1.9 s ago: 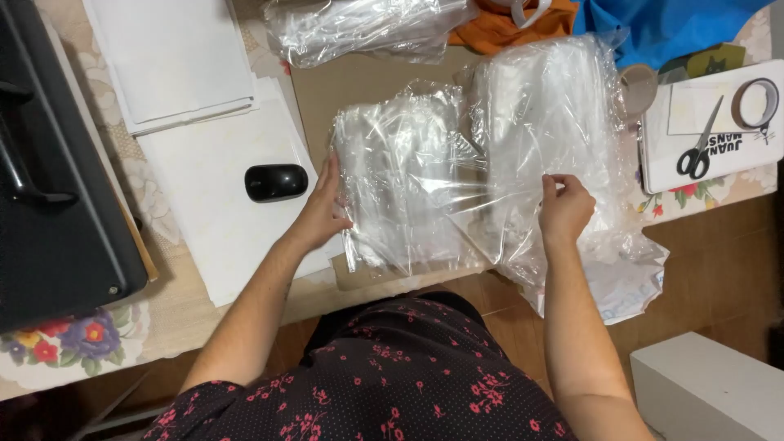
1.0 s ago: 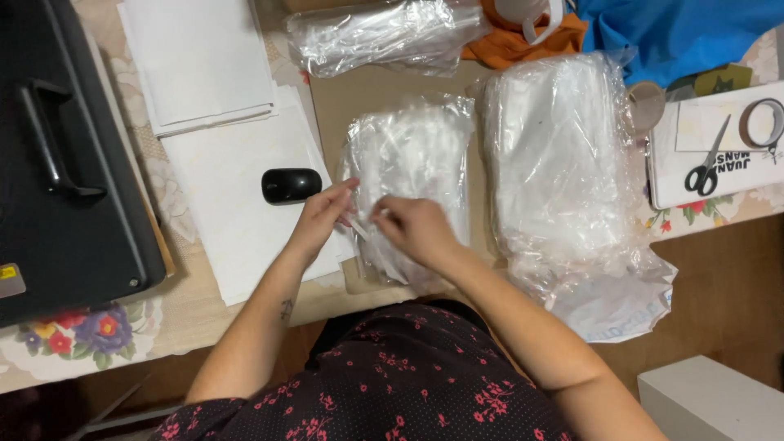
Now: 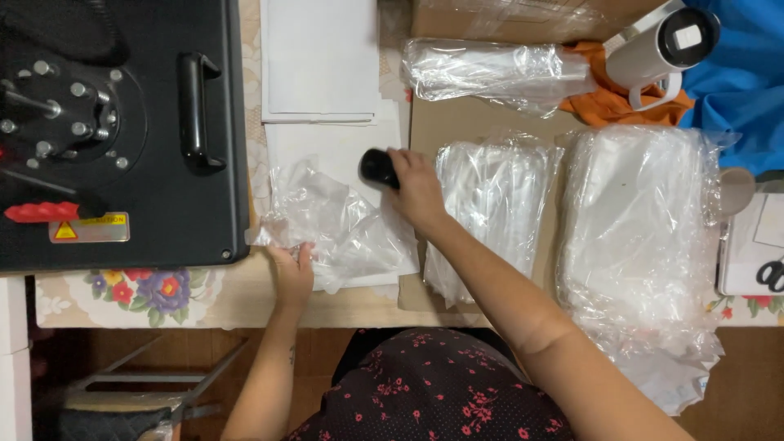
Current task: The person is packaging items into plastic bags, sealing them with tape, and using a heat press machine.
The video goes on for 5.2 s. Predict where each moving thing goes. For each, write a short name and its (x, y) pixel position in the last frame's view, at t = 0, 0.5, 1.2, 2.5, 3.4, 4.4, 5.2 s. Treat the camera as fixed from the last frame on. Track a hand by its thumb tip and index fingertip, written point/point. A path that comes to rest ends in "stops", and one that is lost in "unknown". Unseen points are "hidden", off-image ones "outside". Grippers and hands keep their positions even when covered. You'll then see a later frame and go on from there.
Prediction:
black computer mouse: (383, 169) (360, 203) stops
clear plastic bag: (337, 227) (346, 185) stops
clear plastic bag: hidden hidden hidden (496, 215) (527, 253) (532, 253) (494, 198)
left hand: (311, 249)/(280, 236) (307, 206)/(307, 169) (466, 172)/(471, 153) (536, 118)/(620, 125) (445, 222)/(430, 200) (452, 264)/(457, 193) (457, 234)/(435, 186)
right hand: (391, 189)/(390, 151) (382, 194)/(383, 170) (535, 91)/(539, 91) (555, 216)/(529, 224) (648, 275)/(645, 272) (646, 278)/(646, 275) (516, 233)/(515, 228)

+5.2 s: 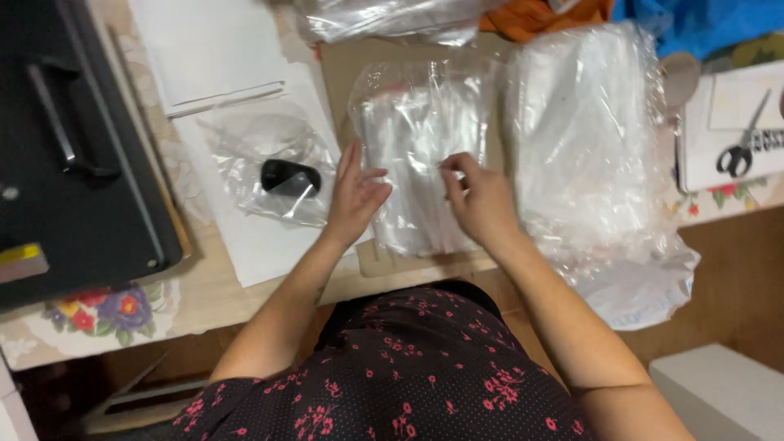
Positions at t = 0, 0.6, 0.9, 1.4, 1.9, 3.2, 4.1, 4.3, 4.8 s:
black computer mouse: (290, 178) (290, 178) (290, 178) (293, 161) (336, 102) (290, 175) stops
clear plastic bag: (416, 141) (284, 227) (271, 206) (292, 161) (293, 170) (278, 167) stops
clear plastic bag: hidden hidden hidden hidden hidden outside (452, 137) (463, 149) (450, 184)
left hand: (389, 188)/(356, 142) (228, 254)/(207, 222) (220, 239)/(211, 229) (256, 178)/(260, 177) (256, 191)/(260, 199) (435, 47)/(408, 2) (469, 173)/(460, 138) (452, 187)/(434, 144) (390, 182)/(397, 156)
right hand: (443, 173)/(442, 168) (320, 153)/(312, 145) (318, 191)/(302, 170) (299, 193)/(298, 174) (324, 132)/(354, 90) outside (481, 169)/(449, 186) (497, 184)/(465, 187) (536, 183)/(527, 182)

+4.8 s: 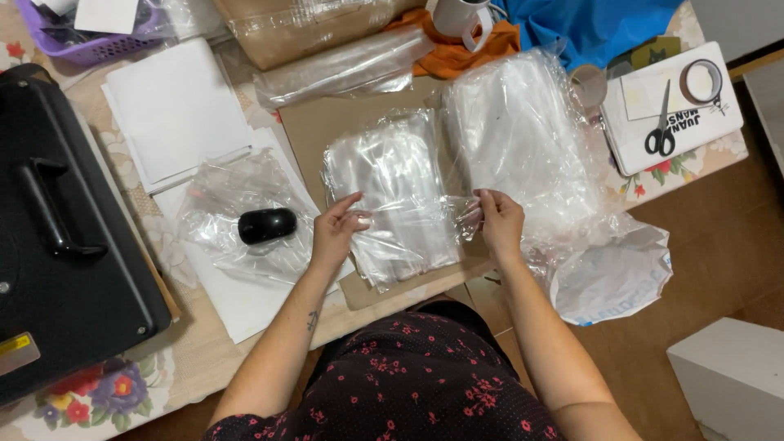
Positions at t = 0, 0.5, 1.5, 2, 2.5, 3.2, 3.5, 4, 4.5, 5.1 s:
stack of clear plastic bags: (390, 202) (390, 202) (390, 202) (390, 202) (390, 202) (389, 202) (384, 205) (381, 211) (372, 204) (395, 208)
left hand: (357, 216)/(358, 192) (399, 228)/(391, 200) (388, 270)/(359, 214) (372, 268)/(348, 205) (369, 267)/(351, 192) (371, 258)/(362, 193) (369, 258)/(361, 192) (353, 223)/(349, 191) (329, 167)/(364, 173) (389, 175)/(398, 182)
right hand: (485, 192)/(478, 193) (470, 194)/(464, 194) (488, 216)/(491, 219) (493, 215)/(495, 223) (495, 197)/(498, 178) (409, 199)/(445, 183) (388, 191)/(404, 188) (408, 203)/(409, 196) (378, 198)/(370, 190) (390, 198)/(386, 205)

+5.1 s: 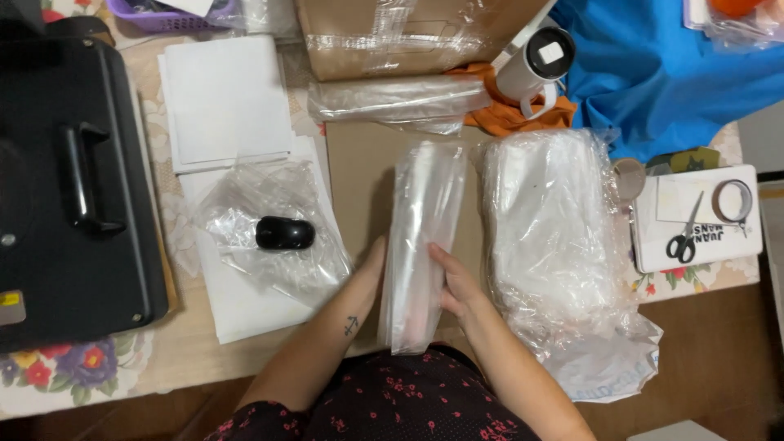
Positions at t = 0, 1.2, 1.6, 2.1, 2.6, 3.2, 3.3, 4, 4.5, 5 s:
stack of clear plastic bags: (421, 247) (473, 262) (483, 254) (486, 258) (484, 253) (483, 254) (482, 254) (476, 259) (432, 231) (451, 242)
narrow bundle of clear plastic bags: (398, 99) (406, 96) (410, 98) (405, 100) (414, 75) (412, 82) (419, 99) (407, 118) (393, 120) (393, 120)
clear plastic bag: (274, 230) (274, 230) (274, 230) (274, 230) (274, 230) (274, 230) (274, 230) (274, 230) (274, 230) (288, 249)
left hand: (425, 214)/(429, 220) (357, 100)/(360, 104) (383, 148)/(382, 149) (377, 116)/(386, 84) (399, 46)/(396, 54) (403, 62)/(396, 66) (408, 67)/(410, 74) (366, 119)/(355, 86) (298, 345)/(302, 266) (262, 219)/(267, 226)
right hand: (423, 240)/(413, 242) (476, 262)/(468, 251) (484, 254)/(476, 243) (487, 258)/(480, 247) (488, 252)/(479, 242) (488, 251)/(476, 237) (488, 254)/(476, 242) (479, 263)/(472, 251) (433, 240)/(429, 235) (451, 249)/(443, 239)

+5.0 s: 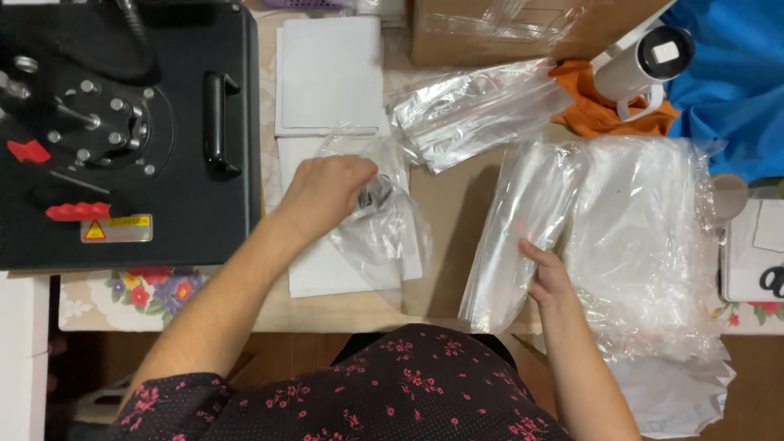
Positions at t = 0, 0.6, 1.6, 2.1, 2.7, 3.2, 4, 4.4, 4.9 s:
stack of clear plastic bags: (521, 235) (640, 264) (645, 282) (639, 281) (655, 306) (620, 307) (630, 282) (638, 290) (634, 293)
clear plastic bag: (374, 214) (558, 102) (489, 205) (527, 176) (492, 247) (491, 248) (502, 251) (495, 205) (487, 211)
left hand: (363, 179)/(364, 186) (626, 221)/(632, 222) (473, 236)/(484, 229) (516, 216)/(509, 215) (507, 173)/(497, 180) (511, 218)/(550, 202) (486, 238)/(511, 223) (487, 224)/(488, 217) (457, 219)/(455, 200)
right hand: (521, 241)/(512, 231) (640, 285)/(618, 265) (648, 291)/(626, 275) (635, 292)/(618, 271) (646, 327)/(640, 301) (614, 320)/(609, 294) (624, 292)/(618, 275) (631, 306)/(624, 288) (624, 303)/(621, 284)

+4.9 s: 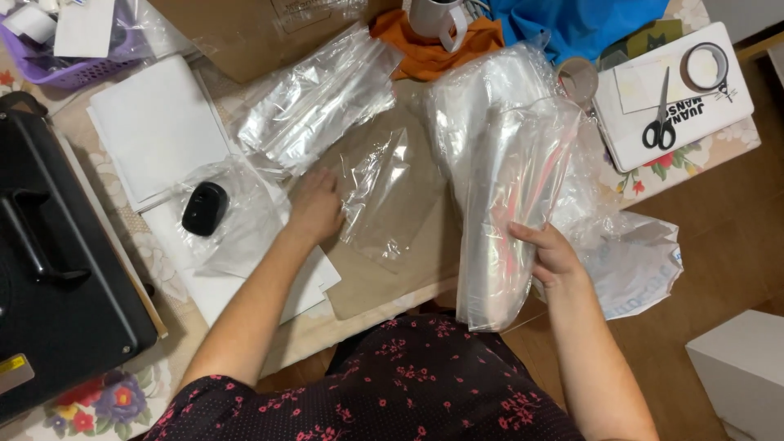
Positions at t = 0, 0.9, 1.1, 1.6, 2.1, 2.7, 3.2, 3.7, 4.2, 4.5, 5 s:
stack of clear plastic bags: (516, 214) (489, 219) (478, 220) (424, 211) (428, 219) (451, 221) (495, 270) (457, 238) (435, 212) (418, 219) (412, 189)
clear plastic bag: (377, 190) (359, 176) (358, 183) (357, 177) (366, 185) (371, 205) (393, 208) (422, 126) (446, 82) (420, 41) (376, 63)
left hand: (344, 212)/(336, 195) (403, 211)/(396, 205) (407, 218)/(396, 207) (404, 202)/(404, 194) (379, 201)/(365, 187) (364, 214)/(370, 179) (428, 242)/(449, 157) (398, 278)/(463, 223) (380, 235)/(396, 216) (346, 167)/(338, 164) (360, 226)/(378, 210)
right hand: (509, 228)/(505, 211) (489, 227)/(484, 210) (474, 227)/(468, 209) (426, 216)/(420, 202) (425, 224)/(422, 206) (442, 228)/(446, 214) (481, 269)/(481, 256) (449, 241)/(448, 227) (437, 209)/(436, 200) (438, 221)/(429, 187) (427, 187)/(411, 162)

